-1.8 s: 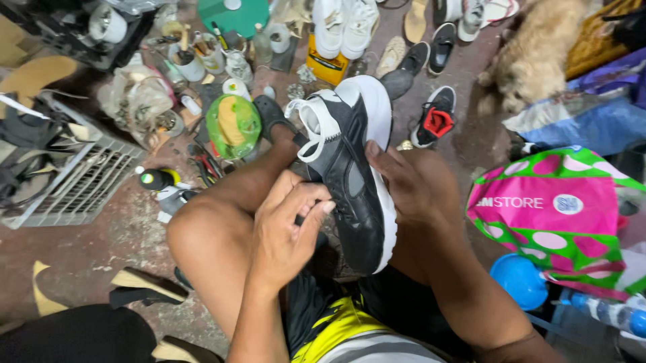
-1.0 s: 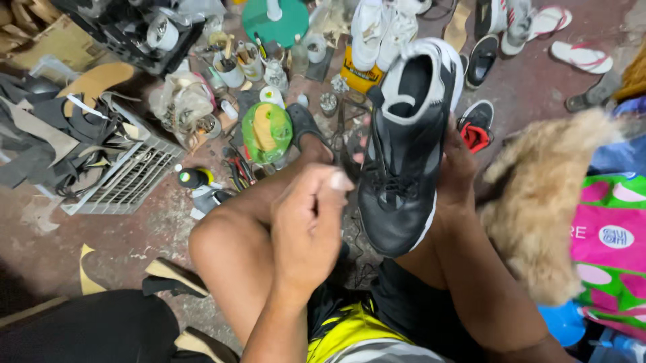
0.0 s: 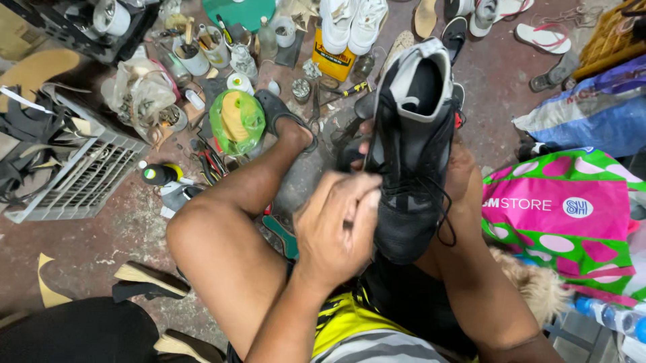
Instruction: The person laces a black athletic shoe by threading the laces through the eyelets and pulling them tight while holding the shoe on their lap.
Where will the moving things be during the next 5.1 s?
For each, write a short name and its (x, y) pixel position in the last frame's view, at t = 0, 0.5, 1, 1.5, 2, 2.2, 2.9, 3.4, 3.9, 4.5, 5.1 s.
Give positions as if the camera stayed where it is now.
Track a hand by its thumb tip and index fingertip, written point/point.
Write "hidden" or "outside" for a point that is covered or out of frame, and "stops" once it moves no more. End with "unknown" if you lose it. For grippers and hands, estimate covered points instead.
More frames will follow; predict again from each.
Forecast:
black athletic shoe with white sole: (412, 151) (384, 158) (369, 146) (378, 162) (375, 155) (375, 153) (371, 151) (366, 153) (370, 157) (365, 162) (365, 163)
black shoelace: (406, 190) (365, 187) (350, 185) (371, 186) (345, 194) (340, 193) (333, 195) (328, 201) (340, 197) (327, 196) (358, 193)
left hand: (382, 195)/(382, 182) (362, 186)/(359, 165) (332, 177)/(334, 170) (319, 174)/(320, 164) (344, 174)/(333, 171) (335, 176)/(330, 168) (325, 180)/(326, 172) (324, 186)/(308, 155) (333, 184)/(321, 158) (336, 182)/(337, 175) (311, 201)/(323, 199)
right hand: (453, 128)/(384, 107) (416, 132)/(385, 138) (398, 129)/(370, 117) (407, 120)/(366, 118) (407, 126)/(369, 114) (409, 127)/(370, 112) (402, 135)/(370, 112) (393, 140)/(364, 116) (403, 126)/(365, 120) (394, 130)/(355, 130) (392, 122)/(357, 125)

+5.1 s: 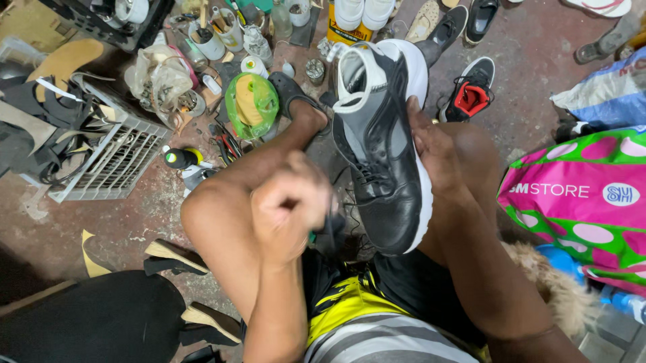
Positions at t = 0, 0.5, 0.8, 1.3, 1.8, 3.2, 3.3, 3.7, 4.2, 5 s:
black athletic shoe with white sole: (385, 147) (387, 144) (395, 143) (390, 146) (396, 143) (258, 145) (248, 139) (253, 154) (284, 147) (320, 114)
black shoelace: (365, 177) (376, 180) (375, 177) (375, 180) (381, 174) hidden hidden hidden (267, 185) (328, 145)
left hand: (315, 185)/(328, 183) (369, 178)/(364, 165) (350, 187)/(351, 179) (353, 176)/(350, 170) (354, 179)/(347, 156) (234, 163)/(277, 125) (228, 157)/(270, 120) (225, 165)/(266, 125) (231, 152)/(272, 117) (309, 151)/(296, 129)
right hand: (414, 102)/(377, 106) (422, 113)/(399, 107) (426, 126)/(421, 111) (446, 106)/(411, 99) (443, 109)/(405, 107) unknown

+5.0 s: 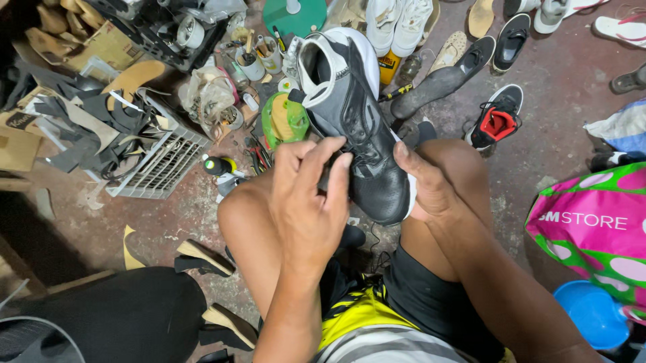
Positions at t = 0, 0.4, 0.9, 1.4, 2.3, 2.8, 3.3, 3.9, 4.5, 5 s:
black athletic shoe with white sole: (355, 129) (352, 129) (349, 136) (351, 134) (341, 130) (344, 120) (341, 122) (365, 124) (357, 135) (376, 127)
black shoelace: (361, 157) (361, 155) (348, 165) (356, 164) (336, 166) (330, 160) (327, 162) (364, 155) (381, 165) (396, 152)
left hand: (344, 159)/(333, 139) (349, 157)/(340, 139) (309, 159)/(297, 148) (341, 155)/(334, 144) (322, 154)/(318, 146) (359, 179)/(317, 141) (356, 173)/(315, 138) (351, 165)/(356, 147) (367, 152)/(366, 139) (365, 148)/(390, 124)
right hand: (402, 144)/(359, 135) (400, 145)/(357, 138) (398, 144)/(352, 139) (409, 136)/(351, 136) (385, 162)/(349, 129) (382, 168)/(360, 123) (386, 171)/(358, 122) (414, 144)/(364, 136) (406, 153)/(363, 157) (434, 136)/(374, 144)

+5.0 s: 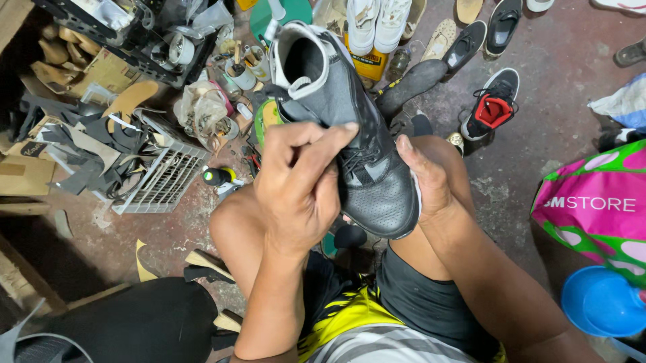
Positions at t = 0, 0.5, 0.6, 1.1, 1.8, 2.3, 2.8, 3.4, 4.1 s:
black athletic shoe with white sole: (348, 131) (365, 115) (362, 116) (358, 116) (347, 104) (371, 113) (359, 125) (338, 112) (356, 98)
black shoelace: (358, 157) (371, 144) (369, 140) (364, 151) (347, 147) (368, 145) (360, 161) (354, 146) (372, 121)
left hand: (329, 155)/(346, 131) (333, 151)/(332, 126) (352, 153)/(345, 128) (351, 156)/(343, 141) (346, 159)/(335, 159) (302, 140)/(281, 116) (344, 114)/(288, 63) (327, 106)/(269, 60) (338, 102)/(300, 44)
right hand: (406, 135)/(349, 148) (424, 127)/(367, 125) (415, 136)/(369, 129) (405, 141)/(365, 135) (395, 149)/(368, 111) (434, 113)/(361, 110) (422, 132)/(353, 135) (426, 164)/(436, 99) (440, 109)/(431, 115)

